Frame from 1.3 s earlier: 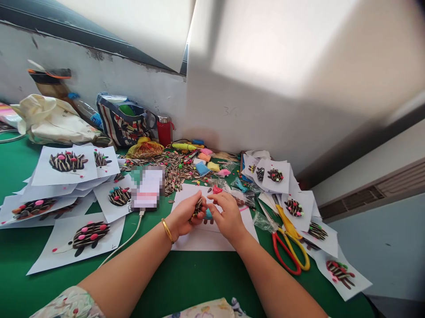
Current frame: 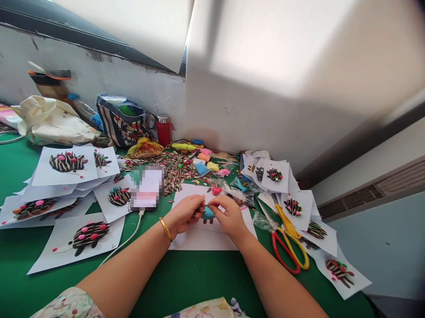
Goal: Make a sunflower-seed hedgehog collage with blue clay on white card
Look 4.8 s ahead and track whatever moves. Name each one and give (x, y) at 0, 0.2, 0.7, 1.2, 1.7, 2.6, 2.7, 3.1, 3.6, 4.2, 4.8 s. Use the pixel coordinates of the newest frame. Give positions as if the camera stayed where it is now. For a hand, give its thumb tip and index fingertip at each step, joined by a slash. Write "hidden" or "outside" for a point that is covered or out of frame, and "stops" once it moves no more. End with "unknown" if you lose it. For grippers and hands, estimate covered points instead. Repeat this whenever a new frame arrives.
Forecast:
handful of sunflower seeds: (197, 211) (191, 200) (190, 200) (190, 201) (190, 201) hidden hidden hidden hidden hidden hidden
striped sunflower seed: (206, 205) (206, 207) (203, 210) (202, 210) (202, 211) (202, 212) (202, 212) (202, 213) hidden hidden hidden
striped sunflower seed: hidden hidden hidden hidden hidden (208, 202) (208, 203) (208, 210) (203, 214) stops
left hand: (208, 195)/(203, 204) (199, 189)/(195, 197) (195, 188)/(193, 194) (195, 188)/(193, 194) (194, 186)/(198, 193) (211, 200)/(203, 207) (210, 199)/(204, 207) (202, 188)/(198, 198) stops
right hand: (212, 206)/(208, 206) (211, 209)/(206, 210) (210, 209)/(203, 211) (208, 209)/(201, 211) (208, 209)/(201, 210) (210, 202)/(208, 204) (209, 203)/(208, 204) (211, 212)/(208, 214) (208, 215)/(206, 217) stops

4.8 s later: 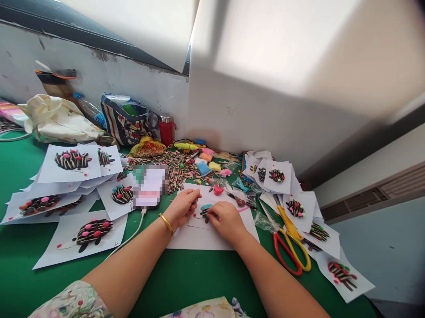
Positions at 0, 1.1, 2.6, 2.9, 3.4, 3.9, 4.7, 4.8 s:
striped sunflower seed: hidden hidden (202, 235) (202, 235) hidden hidden (207, 204) (206, 205)
right hand: (209, 214)/(208, 216) (207, 215)/(205, 215) (207, 231)/(206, 229) (205, 232)/(203, 232) (200, 239)/(201, 237) (199, 239)/(200, 240) (211, 203)/(206, 202) (208, 203)/(204, 205)

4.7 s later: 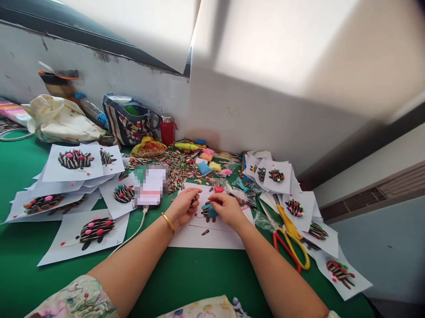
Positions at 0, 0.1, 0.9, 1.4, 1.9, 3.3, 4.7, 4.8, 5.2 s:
striped sunflower seed: (205, 232) (205, 232) (205, 232) (205, 232) (205, 232) hidden (211, 211) (211, 210) (210, 201)
right hand: (211, 203)/(206, 201) (208, 202)/(204, 204) (209, 203)/(205, 207) (209, 204)/(205, 206) (208, 205)/(204, 207) (209, 234)/(205, 235) (215, 212)/(213, 212) (215, 211)/(213, 212) (215, 201)/(210, 201)

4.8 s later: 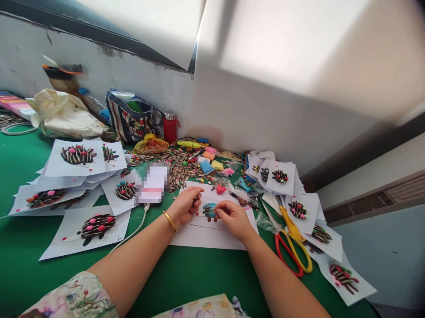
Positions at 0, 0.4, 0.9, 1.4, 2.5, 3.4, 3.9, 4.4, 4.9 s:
striped sunflower seed: (213, 209) (212, 200) (208, 202) (207, 200) (206, 203) (206, 205) (206, 206) hidden hidden
right hand: (217, 210)/(215, 211) (217, 200)/(212, 200) (214, 203)/(205, 204) (214, 199)/(208, 199) (208, 201)/(204, 204) (213, 202)/(204, 206) (210, 203)/(204, 210) (213, 194)/(209, 194) (212, 194)/(209, 196)

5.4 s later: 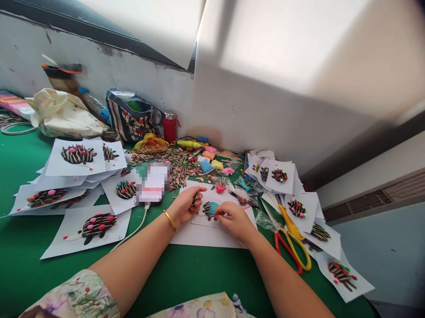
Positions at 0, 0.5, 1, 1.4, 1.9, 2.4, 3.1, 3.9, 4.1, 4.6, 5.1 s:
handful of sunflower seeds: (195, 199) (195, 199) (195, 199) (195, 199) (200, 204) (205, 212) (203, 206) hidden hidden hidden hidden
left hand: (203, 189)/(206, 189) (204, 189)/(205, 188) (204, 189)/(206, 189) (204, 189)/(206, 189) (205, 185)/(214, 194) (214, 193)/(215, 209) (211, 190)/(208, 199) (204, 196)/(206, 199) (204, 196)/(207, 199) (206, 198)/(205, 206) (206, 197)/(207, 204)
right hand: (218, 215)/(214, 218) (216, 213)/(213, 214) (214, 214)/(211, 215) (213, 213)/(210, 216) (217, 204)/(213, 202) (212, 206)/(212, 213) (217, 200)/(214, 200) (215, 200)/(212, 203) (214, 200)/(212, 202) (212, 199)/(211, 202) (226, 198)/(218, 193)

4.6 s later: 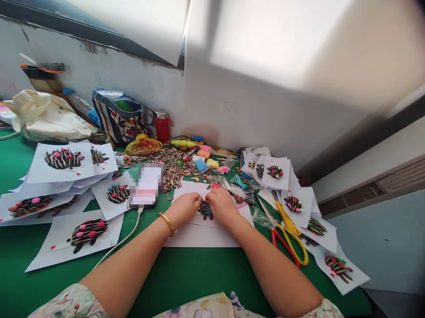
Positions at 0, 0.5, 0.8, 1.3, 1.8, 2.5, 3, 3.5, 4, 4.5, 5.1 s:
striped sunflower seed: hidden hidden hidden (203, 206) (216, 195) (211, 204) (209, 203) (207, 204) (206, 205) (206, 205) hidden
left hand: (201, 199)/(201, 207) (201, 198)/(202, 204) (203, 188)/(205, 195) (203, 188)/(208, 213) (197, 191)/(201, 191) (195, 201)/(199, 200) (194, 201)/(199, 200) (194, 204)/(200, 203) (196, 207)/(203, 206) (198, 186)/(204, 192) (205, 187)/(212, 204)
right hand: (208, 199)/(207, 202) (222, 197)/(214, 192) (221, 204)/(212, 198) (207, 207)/(202, 203) (222, 198)/(215, 194) (217, 204)/(213, 205) (215, 205)/(211, 207) (213, 204)/(207, 207) (212, 205)/(207, 208) (213, 200)/(209, 201) (203, 211)/(199, 207)

